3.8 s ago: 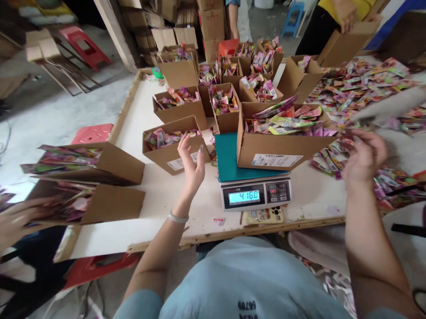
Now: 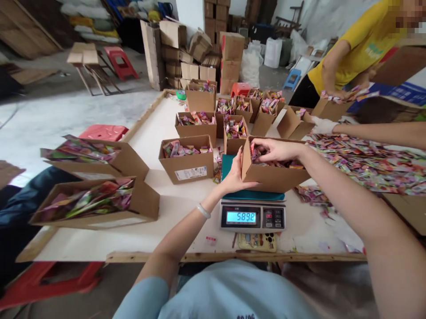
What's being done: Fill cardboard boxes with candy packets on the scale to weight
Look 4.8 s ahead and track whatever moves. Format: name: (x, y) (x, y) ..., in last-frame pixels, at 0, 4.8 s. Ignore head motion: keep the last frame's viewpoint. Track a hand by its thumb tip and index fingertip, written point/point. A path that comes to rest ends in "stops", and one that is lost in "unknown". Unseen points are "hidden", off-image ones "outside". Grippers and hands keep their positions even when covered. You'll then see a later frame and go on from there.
open cardboard box of candy packets: (274, 165) (73, 189)
right hand: (254, 163)/(250, 155) (299, 157)/(297, 140)

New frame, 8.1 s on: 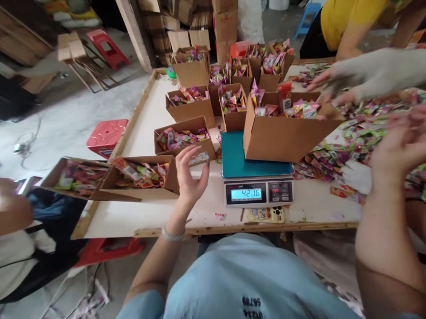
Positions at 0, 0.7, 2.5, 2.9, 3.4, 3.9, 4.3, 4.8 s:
open labelled cardboard box of pink candy: (183, 142) (183, 142) (183, 142) (173, 151) (176, 169) stops
open cardboard box of candy packets: (288, 126) (288, 126) (148, 189) (137, 188) (127, 195) (103, 183) (109, 168) (109, 168)
left hand: (206, 165)/(196, 151) (215, 147)/(207, 131) (126, 200)/(123, 197) (143, 204)/(113, 200) unknown

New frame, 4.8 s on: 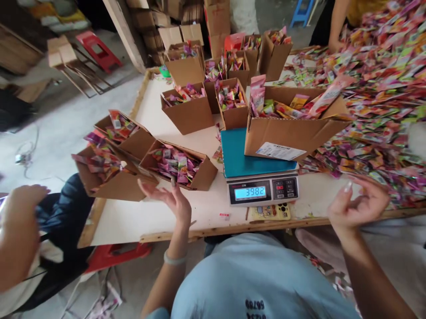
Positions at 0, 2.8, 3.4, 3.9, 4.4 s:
left hand: (176, 179)/(141, 176) (65, 215)/(56, 208) (145, 205)/(130, 201) (225, 167)/(210, 145) (231, 149)/(220, 127)
right hand: (337, 189)/(348, 183) (147, 211)/(143, 193) (214, 200)/(211, 184) (370, 152)/(376, 146) (372, 118)/(382, 105)

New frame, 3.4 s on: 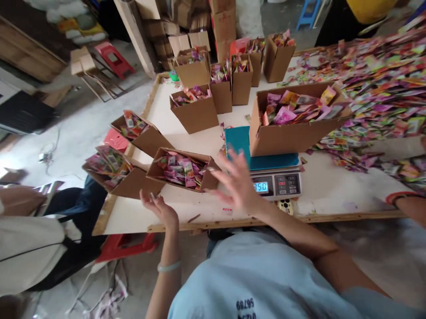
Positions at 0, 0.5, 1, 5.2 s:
open labelled cardboard box of pink candy: (183, 170) (183, 170) (183, 170) (189, 130)
left hand: (154, 195)/(141, 192) (227, 158)/(214, 139) (233, 142)/(223, 122) (187, 121)/(176, 128)
right hand: (217, 189)/(214, 174) (371, 145)/(378, 140) (369, 111)/(379, 98) (384, 162)/(404, 144)

